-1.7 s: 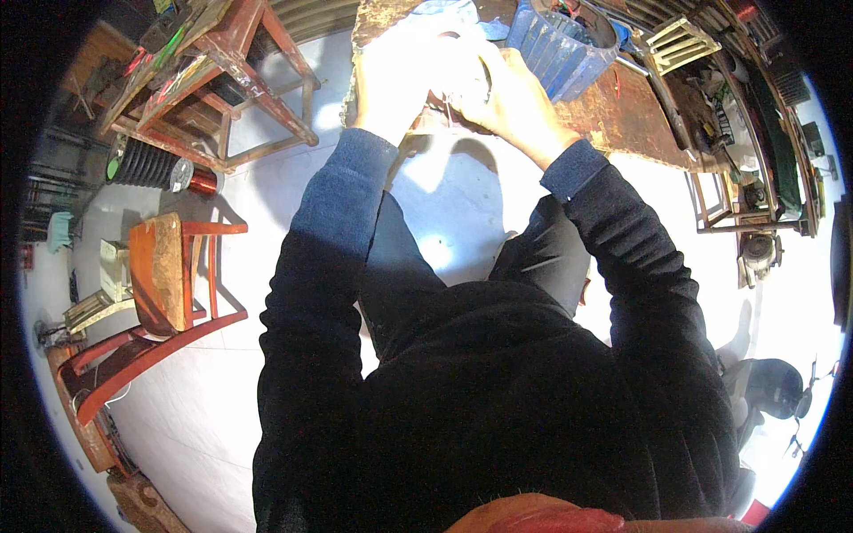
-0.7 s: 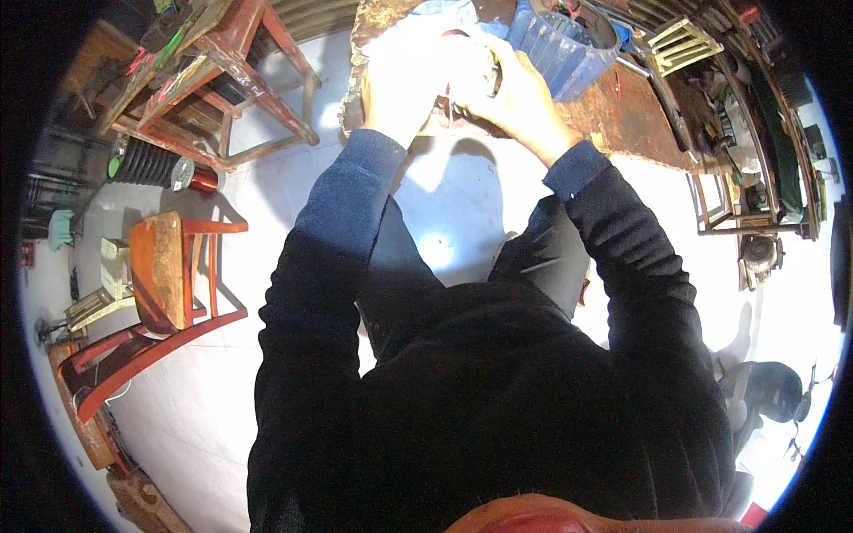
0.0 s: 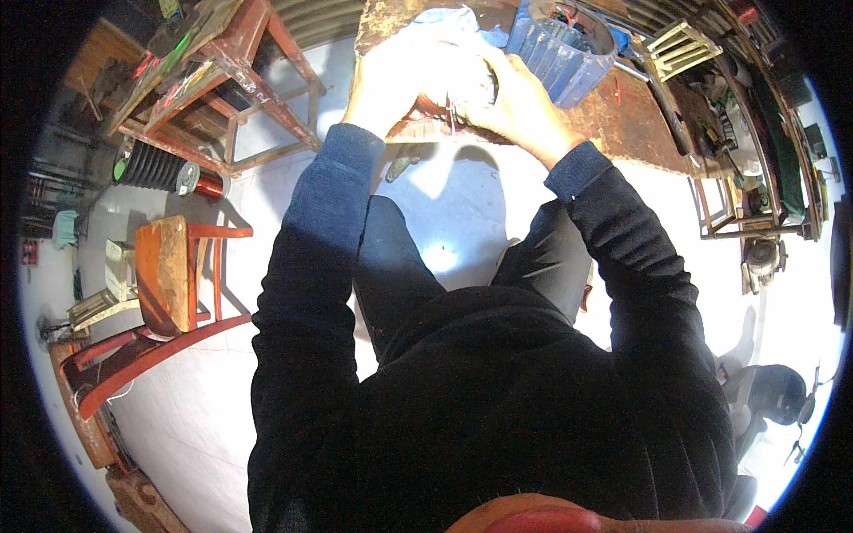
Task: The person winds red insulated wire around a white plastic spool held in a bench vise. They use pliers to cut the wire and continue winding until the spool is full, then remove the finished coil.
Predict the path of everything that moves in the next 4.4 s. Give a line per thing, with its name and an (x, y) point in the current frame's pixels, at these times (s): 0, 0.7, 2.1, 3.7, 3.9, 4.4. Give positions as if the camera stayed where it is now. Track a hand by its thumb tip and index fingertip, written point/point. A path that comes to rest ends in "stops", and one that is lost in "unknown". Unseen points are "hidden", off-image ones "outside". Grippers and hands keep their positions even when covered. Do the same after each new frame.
white ribbed plastic spool half: (475, 77) (483, 79) (495, 81) (500, 71) stops
left hand: (426, 58)/(432, 47) (445, 96)/(437, 84) (439, 94)/(441, 88) (410, 67)/(416, 59) (411, 68)/(414, 61) (465, 85)/(453, 62)
right hand: (466, 107)/(482, 51) (466, 110)/(488, 60) (480, 107)/(507, 57) (489, 96)/(517, 50) (487, 92)/(512, 51) (481, 92)/(506, 46)

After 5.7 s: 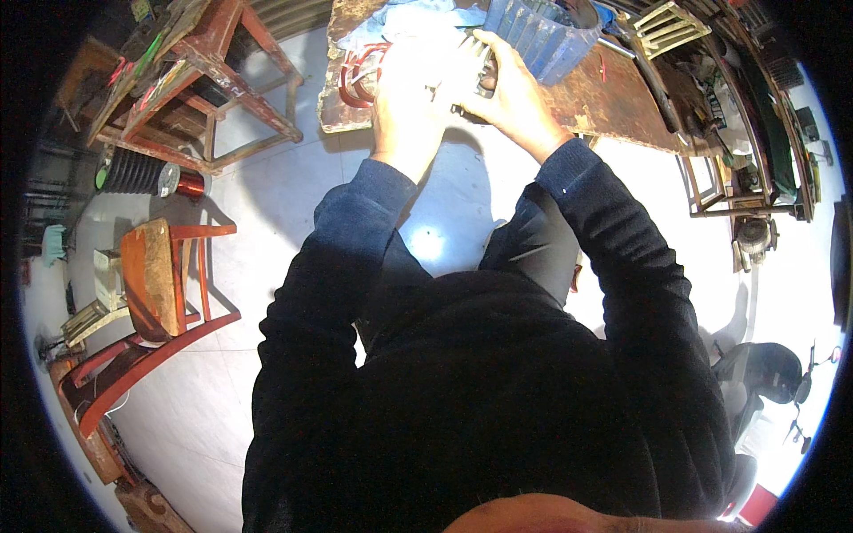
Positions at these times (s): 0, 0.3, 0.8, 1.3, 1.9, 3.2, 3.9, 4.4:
left hand: (453, 81)/(437, 66) (452, 78)/(450, 59) (444, 66)/(445, 48) (452, 78)/(435, 56) (436, 69)/(430, 54) (434, 87)/(433, 82) (434, 79)/(431, 67) (435, 61)/(433, 50)
right hand: (457, 96)/(481, 37) (457, 97)/(476, 38) (462, 96)/(475, 38) (460, 99)/(475, 42) (461, 99)/(472, 42) (458, 77)/(479, 43) (446, 85)/(470, 29) (448, 84)/(467, 35)

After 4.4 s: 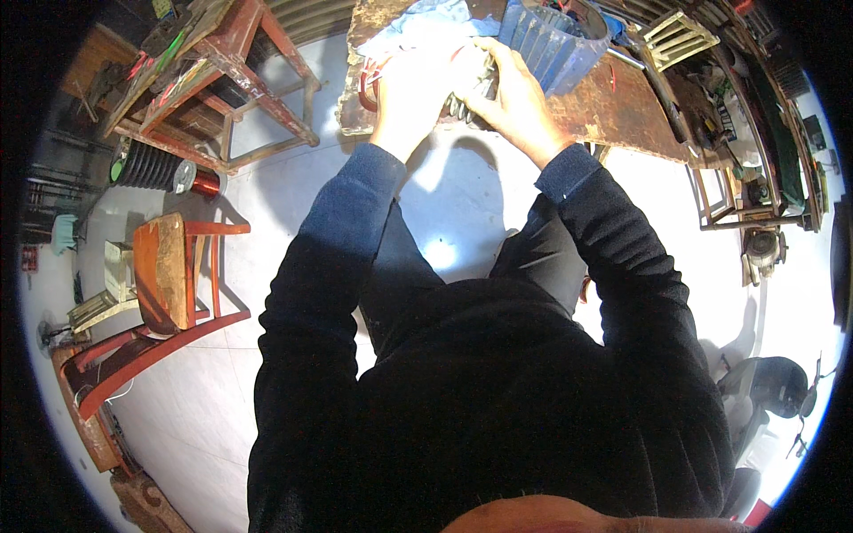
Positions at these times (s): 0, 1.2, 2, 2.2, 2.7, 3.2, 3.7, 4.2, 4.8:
white ribbed plastic spool half: (475, 72) (482, 63) (485, 61) (488, 59) (494, 60) (484, 39) (485, 44) (486, 61) (473, 70)
bundle of red wire coils: (449, 73) (449, 74) (460, 80) (462, 79) (460, 81) (459, 74) (456, 70) (458, 63) (436, 84)
left hand: (452, 69)/(449, 59) (447, 65)/(448, 45) (445, 76)/(443, 64) (446, 74)/(448, 68) (453, 80)/(441, 62) (468, 84)/(454, 61) (462, 89)/(454, 62) (468, 59)/(460, 42) (350, 62)/(347, 75)
right hand: (464, 92)/(482, 44) (472, 84)/(485, 36) (486, 85)/(490, 40) (488, 78)/(494, 39) (495, 79)/(494, 35) (473, 53)/(482, 27) (483, 55)/(493, 31) (489, 82)/(477, 28) (501, 95)/(470, 49)

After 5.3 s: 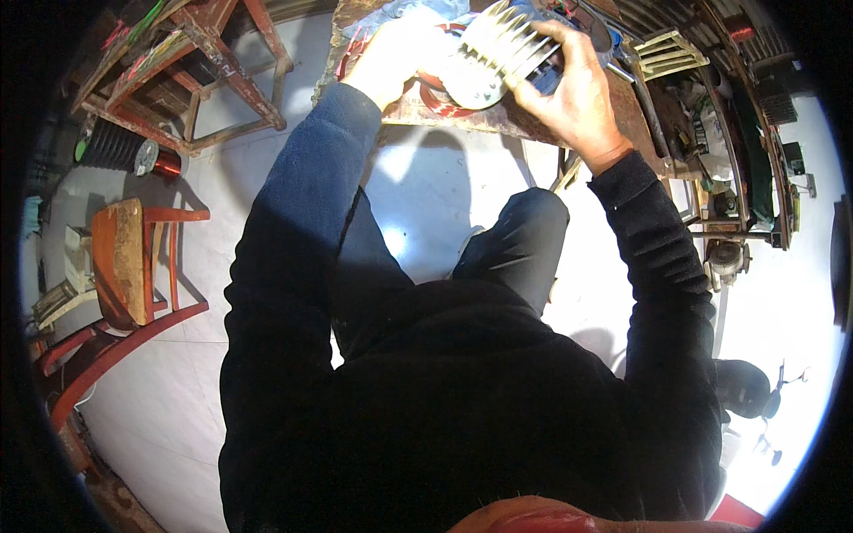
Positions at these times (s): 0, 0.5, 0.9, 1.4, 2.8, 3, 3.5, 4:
white ribbed plastic spool half: (509, 43) (609, 98) (598, 96) stops
white ribbed plastic spool half: (473, 83) (473, 83) (473, 83) (484, 90) (632, 104) stops
bundle of red wire coils: (443, 77) (467, 76) (484, 76) (475, 82) (456, 78) (454, 81) (460, 91) (461, 77)
left hand: (362, 38)/(362, 50) (453, 10)/(439, 38) (485, 17)/(460, 43) (498, 14)/(480, 35) (487, 39)/(477, 41) (479, 45)/(470, 45) (466, 63)/(460, 59) (462, 58)/(457, 55)
right hand: (517, 79)/(542, 26) (612, 111)/(634, 101) (523, 130)/(562, 85) (475, 109)/(506, 68) (644, 112)/(656, 119) (634, 111)/(651, 112) (624, 117)/(652, 106) (467, 93)/(491, 72)

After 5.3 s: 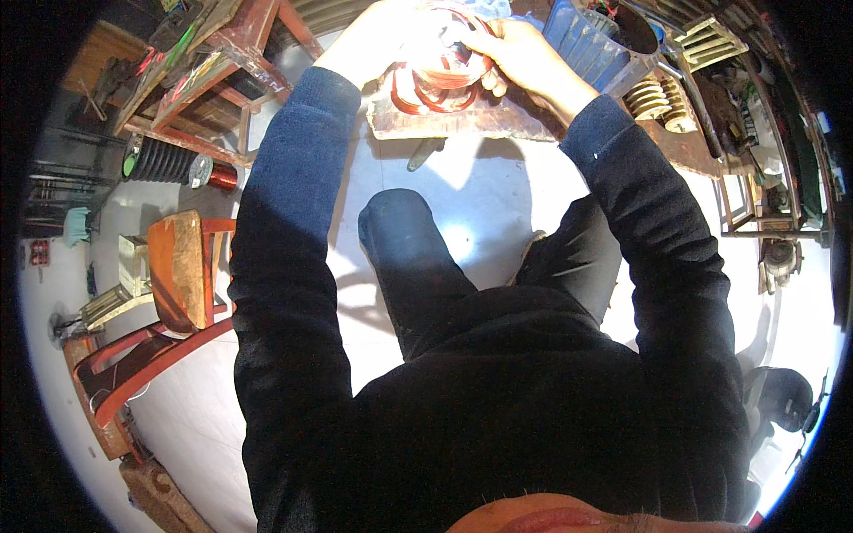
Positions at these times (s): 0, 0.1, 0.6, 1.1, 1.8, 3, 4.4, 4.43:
bundle of red wire coils: (444, 59) (446, 57) (443, 56) (465, 24) (451, 22) (459, 57) (461, 79) (460, 80)
left hand: (434, 21)/(438, 17) (430, 18)/(436, 14) (426, 17)/(434, 11) (448, 10)/(453, 1) outside (441, 22)/(448, 8) (437, 37)/(439, 10) (438, 37)/(441, 11)
right hand: (466, 39)/(469, 53) (464, 39)/(466, 51) (466, 43)/(461, 54) (476, 23)/(461, 28) (529, 29)/(519, 40) (512, 25)/(484, 31) (508, 77)/(501, 69) (508, 77)/(501, 69)

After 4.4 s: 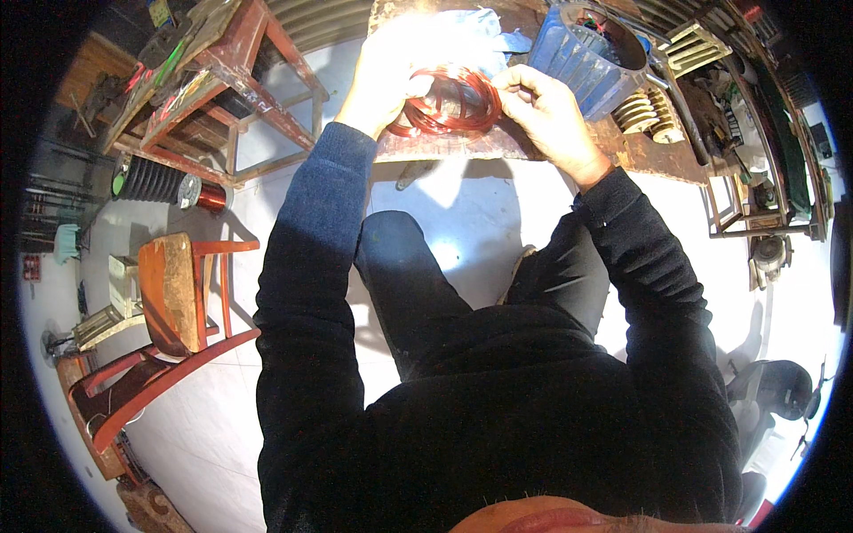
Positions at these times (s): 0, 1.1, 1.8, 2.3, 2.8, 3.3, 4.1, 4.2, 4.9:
bundle of red wire coils: (452, 101) (452, 77) (465, 62) (454, 64) (454, 73) (463, 60) (473, 42) (475, 40) (490, 61)
left hand: (429, 59)/(432, 31) (416, 27)/(416, 20) (435, 57)/(438, 35) (450, 44)/(447, 23) (449, 44)/(448, 25) (452, 42)/(448, 22) (435, 44)/(432, 26) (438, 42)/(441, 30) (445, 39)/(455, 29)
right hand: (499, 97)/(492, 90) (473, 38)/(445, 35) (483, 33)/(472, 36) (474, 34)/(458, 20) (477, 38)/(458, 38) (482, 40)/(476, 23) (556, 6)/(541, 8) (548, 7)/(532, 10) (502, 39)/(502, 33)

